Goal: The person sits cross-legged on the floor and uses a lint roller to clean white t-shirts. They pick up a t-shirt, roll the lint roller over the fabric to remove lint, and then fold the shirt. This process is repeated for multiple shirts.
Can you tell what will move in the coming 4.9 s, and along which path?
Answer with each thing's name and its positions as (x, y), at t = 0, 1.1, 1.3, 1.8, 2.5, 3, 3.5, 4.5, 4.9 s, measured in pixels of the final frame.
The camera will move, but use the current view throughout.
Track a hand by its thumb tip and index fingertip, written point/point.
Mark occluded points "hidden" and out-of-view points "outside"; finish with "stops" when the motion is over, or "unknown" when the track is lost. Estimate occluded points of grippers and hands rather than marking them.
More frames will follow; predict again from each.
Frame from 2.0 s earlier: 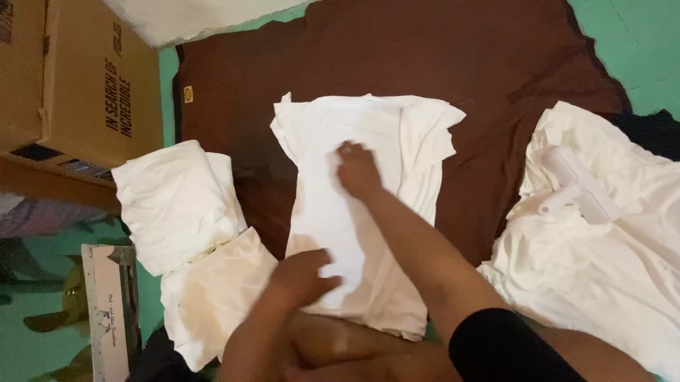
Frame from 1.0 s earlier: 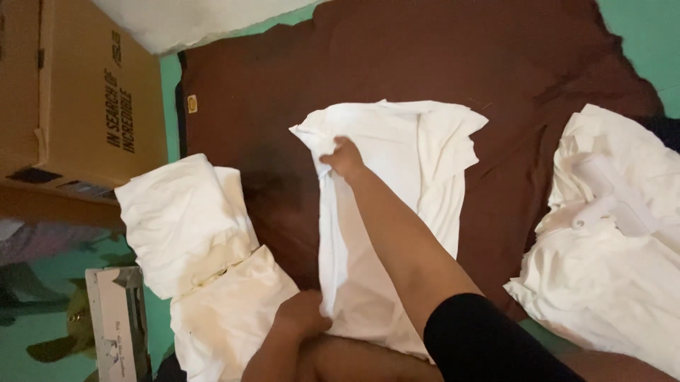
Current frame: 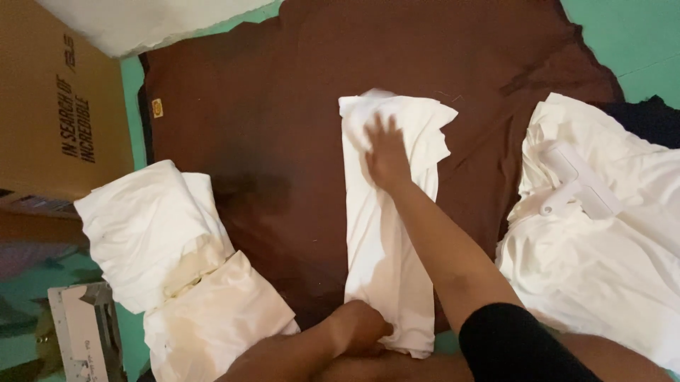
white t-shirt: (389, 223) (390, 224) (396, 235) (387, 225) (388, 224) (389, 215) (391, 226) (392, 184) (393, 182)
left hand: (386, 351)/(382, 338) (364, 340)/(354, 342) (360, 350)/(347, 342) (358, 313)/(339, 303) (361, 325)/(345, 328) (360, 298)/(351, 298) (352, 348)/(342, 341) (356, 224)/(339, 220) (361, 243)/(349, 239)
right hand: (366, 149)/(365, 125) (391, 347)/(388, 341) (397, 314)/(407, 315) (409, 320)/(423, 306) (411, 306)/(413, 297) (419, 285)/(421, 288) (433, 309)/(435, 306) (436, 231)/(438, 223) (424, 249)/(433, 234)

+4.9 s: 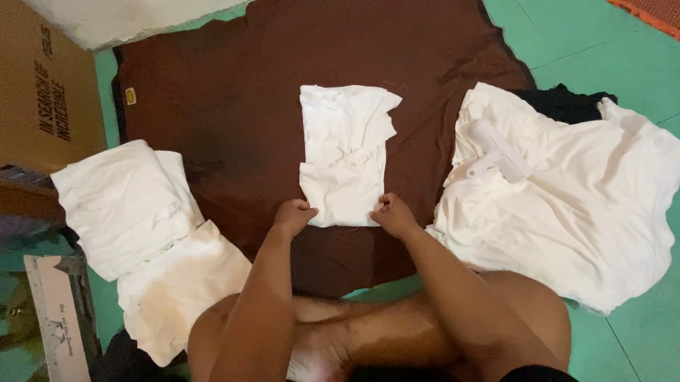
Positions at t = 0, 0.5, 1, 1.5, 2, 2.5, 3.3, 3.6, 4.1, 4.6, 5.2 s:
white t-shirt: (344, 157) (343, 159) (349, 165) (351, 209) (349, 203) (351, 185) (351, 176) (353, 158) (362, 199) (360, 200) (358, 204)
left hand: (317, 210)/(309, 210) (316, 221)/(311, 222) (316, 232)/(314, 233) (321, 276)/(314, 270) (318, 258)/(322, 236) (318, 215)/(315, 206) (331, 150)/(313, 129) (322, 136)/(322, 131) (301, 215)/(308, 200) (321, 236)/(331, 224) (332, 234)/(326, 242)
right hand: (373, 214)/(381, 203) (371, 209)/(376, 208) (385, 230)/(394, 220) (395, 261)/(406, 263) (394, 250)/(397, 238) (394, 216)/(392, 208) (375, 149)/(381, 137) (385, 141)/(390, 133) (383, 256)/(370, 236) (377, 230)/(372, 212) (385, 205)/(388, 201)

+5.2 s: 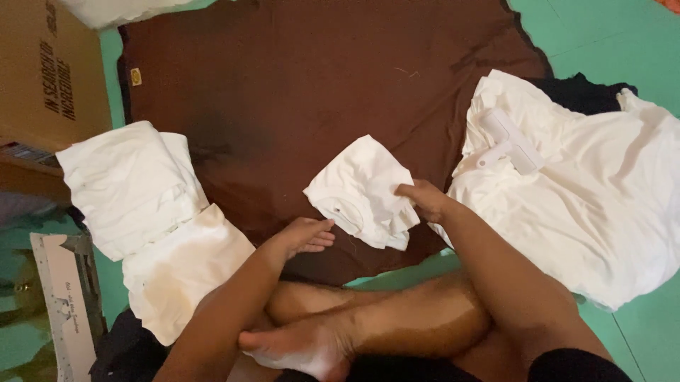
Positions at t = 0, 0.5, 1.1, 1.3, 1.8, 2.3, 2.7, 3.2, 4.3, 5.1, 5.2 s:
white t-shirt: (363, 191) (357, 189) (222, 104) (140, 52) (139, 88) stops
white lint roller: (509, 143) (509, 143) (509, 143) (509, 143) (509, 143) (509, 143) (509, 143) (503, 142) (324, 227) stops
left hand: (336, 221)/(330, 229) (331, 186)/(344, 187) (186, 95)/(181, 84) (85, 49)/(71, 27) (183, 115)/(171, 109) (364, 203)/(357, 182) (400, 271)/(395, 247) (403, 259)/(400, 241) (410, 255)/(407, 243) stops
right hand: (391, 192)/(394, 189) (378, 179)/(371, 182) (226, 78)/(232, 82) (148, 37)/(148, 32) (230, 155)/(231, 143) (409, 210)/(406, 202) (467, 190)/(476, 183) (456, 171)/(464, 158) (395, 205)/(397, 203) (452, 209)/(454, 209) (457, 212)/(458, 210)

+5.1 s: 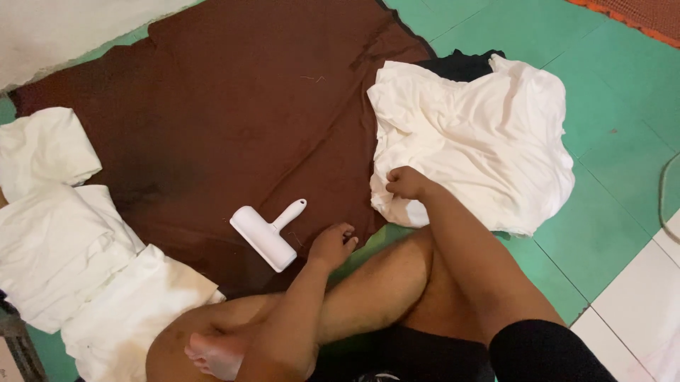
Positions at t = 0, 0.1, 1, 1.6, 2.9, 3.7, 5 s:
white lint roller: (267, 236) (267, 236) (267, 236) (267, 236) (267, 236) (189, 219) (100, 305)
left hand: (354, 239)/(351, 230) (354, 240)/(352, 232) (356, 241)/(355, 233) (355, 239)/(352, 230) (368, 223)/(365, 205) (206, 205)/(211, 199) (368, 244)/(365, 245)
right hand: (388, 189)/(391, 189) (393, 190)/(393, 188) (382, 210)/(386, 211) (381, 191)/(381, 193) (384, 208)/(381, 220) (359, 206)/(362, 215) (385, 169)/(381, 181)

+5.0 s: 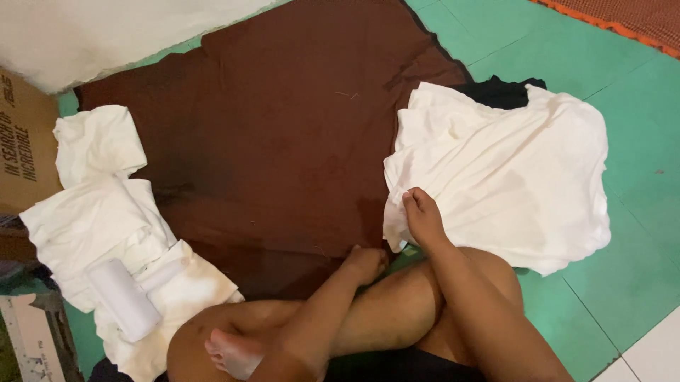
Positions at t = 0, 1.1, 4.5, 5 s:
white t-shirt: (501, 175) (514, 190) (259, 121) (228, 43)
left hand: (384, 267)/(381, 267) (383, 237)/(395, 222) (9, 54)/(5, 66) outside
right hand: (409, 194)/(403, 206) (391, 248)/(391, 222) (341, 12)/outside (300, 341)/(282, 346)

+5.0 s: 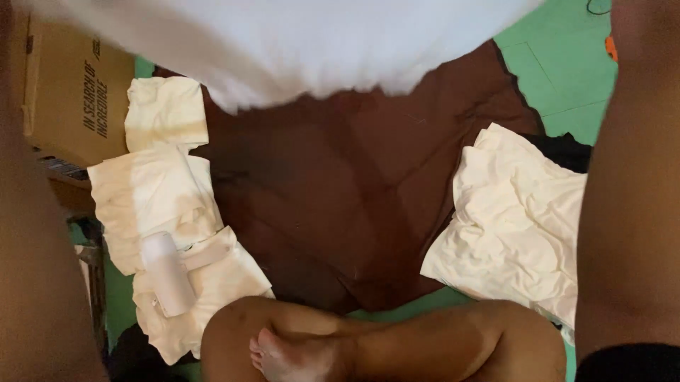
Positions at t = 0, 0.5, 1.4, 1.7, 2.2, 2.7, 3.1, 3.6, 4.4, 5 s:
white t-shirt: (319, 42) (339, 181) (341, 200) (341, 200) (341, 193) (340, 192) (340, 195) (341, 196) (342, 198) (341, 205)
left hand: (21, 5)/(27, 18) (260, 278)/(255, 267) (298, 275)/(280, 274) (258, 149)/(235, 147) (230, 139)/(229, 140) (218, 145)/(216, 141) (215, 146)/(212, 141) (208, 150)/(205, 143) (201, 139)/(194, 137) (280, 239)/(261, 226)
right hand: (313, 347)/(296, 347) (457, 248)/(448, 243) (422, 262)/(418, 262) (428, 136)/(425, 132) (409, 109)/(410, 109) (403, 95)/(409, 97) (425, 117)/(429, 108) (426, 111)/(442, 113) (455, 102)/(466, 106) (418, 246)/(417, 246)

